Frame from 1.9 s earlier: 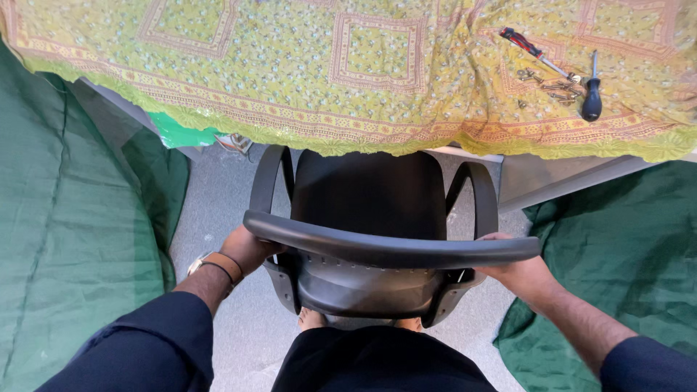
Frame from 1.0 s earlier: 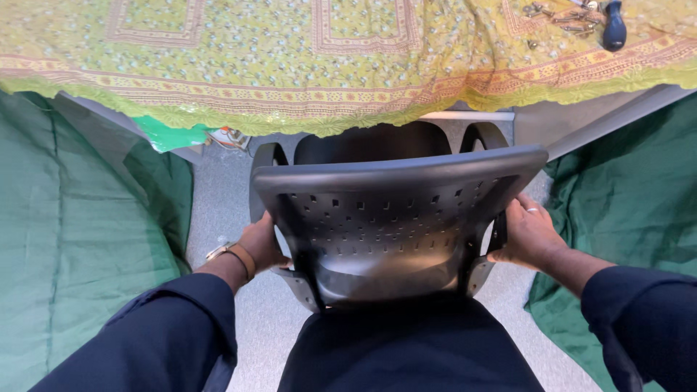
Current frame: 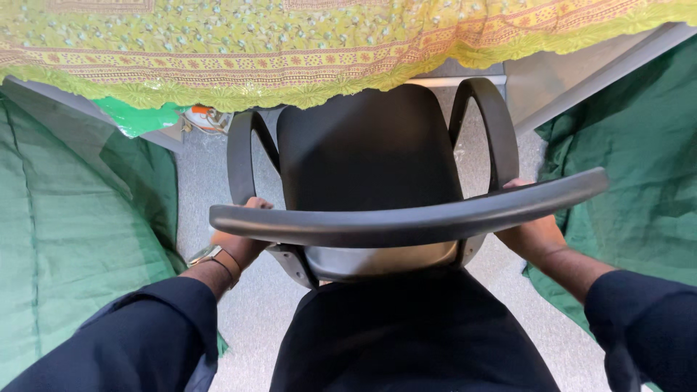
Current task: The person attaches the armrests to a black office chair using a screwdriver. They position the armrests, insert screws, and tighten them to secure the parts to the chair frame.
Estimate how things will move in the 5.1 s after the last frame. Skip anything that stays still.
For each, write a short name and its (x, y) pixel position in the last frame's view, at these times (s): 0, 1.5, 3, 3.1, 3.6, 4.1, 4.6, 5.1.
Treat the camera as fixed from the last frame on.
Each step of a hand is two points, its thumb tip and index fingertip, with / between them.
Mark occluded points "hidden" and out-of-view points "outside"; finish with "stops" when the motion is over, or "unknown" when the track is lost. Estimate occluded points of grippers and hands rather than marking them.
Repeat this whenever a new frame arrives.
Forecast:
black perforated chair backrest: (392, 231) (394, 251) (376, 245) (378, 245) (379, 248) (396, 221) (403, 212) (396, 207)
left hand: (273, 231)/(266, 215) (263, 225)/(261, 219) (416, 249)/(424, 230) (414, 250)/(423, 229) (422, 261)/(421, 242) (436, 249)/(437, 231) (442, 242)/(444, 224) (439, 238)/(441, 217)
right hand: (493, 214)/(496, 204) (490, 196)/(494, 185) (462, 219)/(471, 178) (456, 224)/(471, 183) (498, 155)/(498, 156) outside outside outside

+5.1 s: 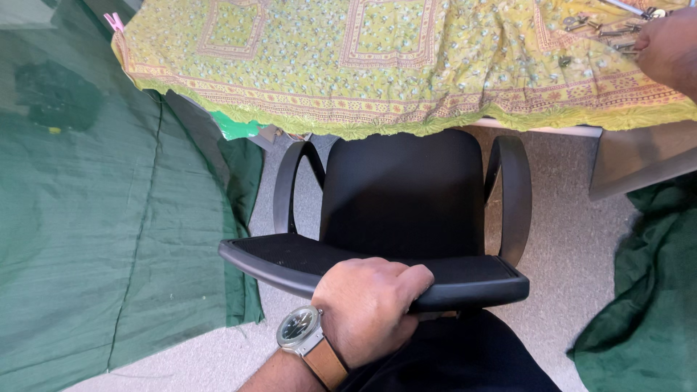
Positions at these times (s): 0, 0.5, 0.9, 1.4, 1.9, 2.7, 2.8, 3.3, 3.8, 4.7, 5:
black perforated chair backrest: (376, 272) (365, 273) (366, 292) (372, 296) (353, 279) (338, 320) (339, 323) (358, 325) (362, 307) (361, 294) (351, 296)
black office chair with armrests: (403, 196) (403, 196) (391, 207) (372, 209) (358, 209) (338, 251) (341, 254) (358, 256) (361, 250) (354, 231) (356, 229)
small brass screw: hidden hidden (508, 288) (485, 317) (498, 336) (496, 330) (497, 310) hidden hidden (470, 299) (466, 298)
left hand: (411, 314)/(415, 294) (408, 311)/(408, 289) (417, 306)/(423, 269) (445, 278)/(451, 241) (436, 270)/(451, 236) (398, 304)/(406, 249) (392, 300)/(407, 246) (394, 284)/(429, 250) (408, 278)/(426, 242) (423, 277)/(419, 250) (410, 290)/(406, 265)
right hand: (639, 51)/(642, 48) (627, 104)/(630, 104) (504, 288)/(505, 291) (485, 322)/(482, 323) (496, 343)/(492, 342) (497, 338)/(485, 341) (500, 320)/(487, 320) (474, 297)/(467, 292) (499, 348)/(502, 346) (472, 303)/(471, 306) (469, 303)/(467, 307)

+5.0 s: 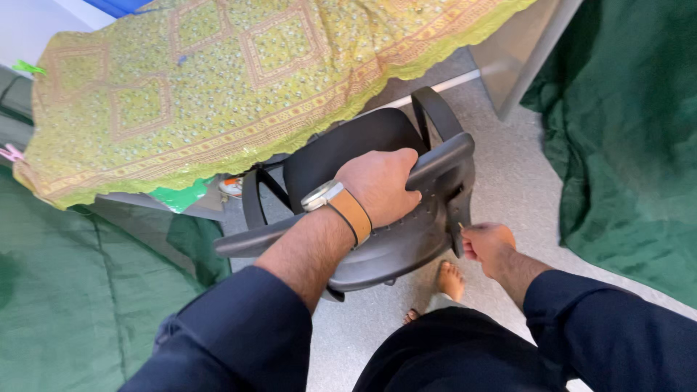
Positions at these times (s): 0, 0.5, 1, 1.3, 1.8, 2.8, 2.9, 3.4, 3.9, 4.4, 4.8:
black perforated chair backrest: (365, 223) (369, 218) (371, 203) (367, 208) (364, 213) (374, 213) (374, 213) (371, 215) (368, 215) stops
black office chair with armrests: (351, 161) (366, 152) (365, 144) stops
small brass screw: (461, 226) (463, 221) (466, 220) (465, 226) (467, 222) (472, 225) (471, 226) (471, 223) (468, 224) (470, 223) (466, 212)
left hand: (416, 196)/(405, 178) (415, 201)/(409, 188) (416, 189)/(413, 176) (415, 200)/(407, 186) (416, 204)/(412, 196) (414, 198)/(407, 185) (415, 198)/(406, 185) (411, 196)/(405, 184) (406, 197)/(400, 184) (410, 201)/(407, 193) (404, 201)/(400, 194)
right hand: (464, 230)/(464, 234) (462, 226)/(463, 233) (463, 225)/(464, 228) (462, 227)/(463, 233) (463, 227)/(469, 229) (471, 227)/(472, 230) (469, 227)/(471, 231) (468, 230)/(472, 232) (467, 227)/(469, 228) (470, 220)/(472, 226) (466, 221)/(478, 202)

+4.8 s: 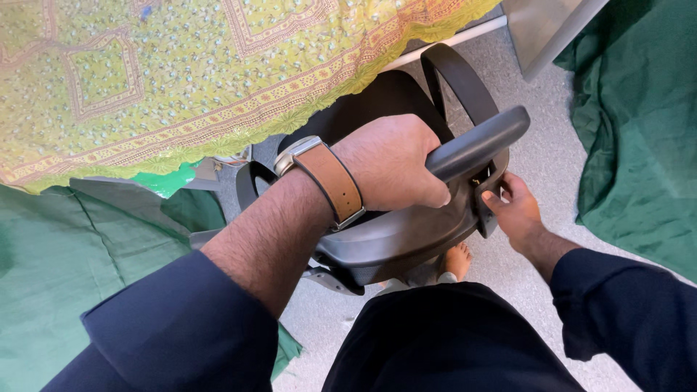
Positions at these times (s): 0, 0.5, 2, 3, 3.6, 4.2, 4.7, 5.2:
black perforated chair backrest: (387, 216) (389, 215) (407, 215) (424, 215) (420, 213) (408, 213) (414, 216) (417, 222)
left hand: (435, 198)/(427, 187) (426, 196)/(403, 185) (457, 207)/(433, 204) (463, 203)/(435, 200) (468, 202)/(439, 198) (460, 194)/(442, 186) (454, 205)/(438, 201) (469, 121)/(455, 180)

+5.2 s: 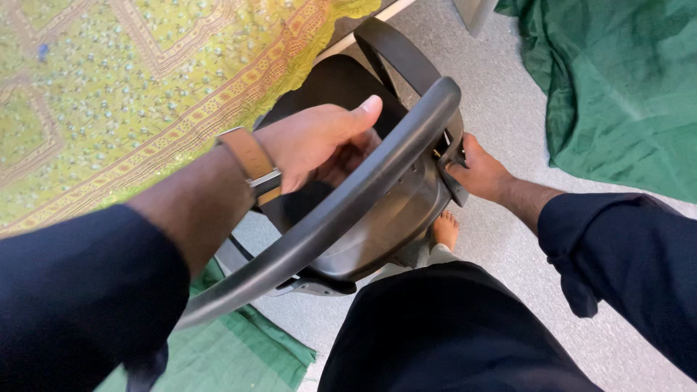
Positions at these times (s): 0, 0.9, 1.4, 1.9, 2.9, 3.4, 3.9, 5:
black perforated chair backrest: (354, 212) (368, 208) (378, 205) (406, 178) (421, 191) (423, 183) (420, 184) (410, 210)
small brass screw: (441, 155) (455, 152) (462, 151) hidden hidden hidden hidden hidden
left hand: (385, 100)/(387, 162) (440, 114)/(440, 134) (422, 140)/(429, 160) (513, 70)/(479, 129) (508, 78)/(487, 128) (510, 80)/(487, 128) (507, 82)/(485, 127) (504, 116)/(491, 148)
right hand: (448, 167)/(457, 136) (460, 162)/(472, 133) (467, 161)/(476, 129) (462, 166)/(471, 135) (462, 157)/(478, 138) (466, 162)/(481, 140) (464, 160)/(482, 138) outside

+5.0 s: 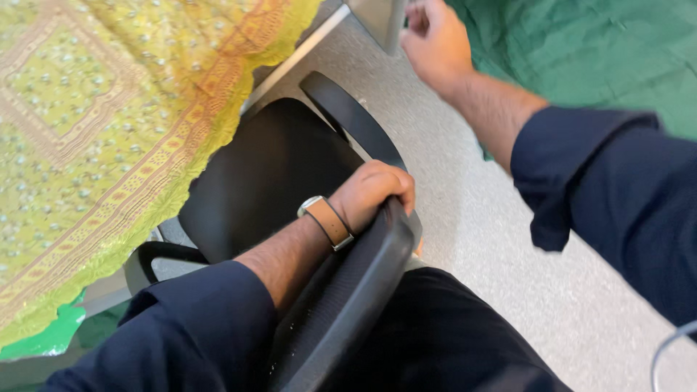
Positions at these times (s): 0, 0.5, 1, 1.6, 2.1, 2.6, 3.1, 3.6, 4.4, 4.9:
black perforated chair backrest: (348, 299) (369, 301) (366, 289) (374, 269) (379, 266) (379, 267) (377, 264) (378, 247) stops
black-handled screwdriver: hidden hidden hidden (456, 255) (442, 252) (441, 253) (440, 253) (440, 251) (442, 251) (446, 251)
left hand: (403, 187)/(404, 213) (422, 212)/(416, 229) (422, 202)/(418, 225) (426, 185)/(419, 213) (429, 182)/(421, 212) (426, 182)/(420, 213) (427, 182)/(419, 213) (419, 179)/(413, 205) (422, 178)/(416, 204) (425, 179)/(418, 206)

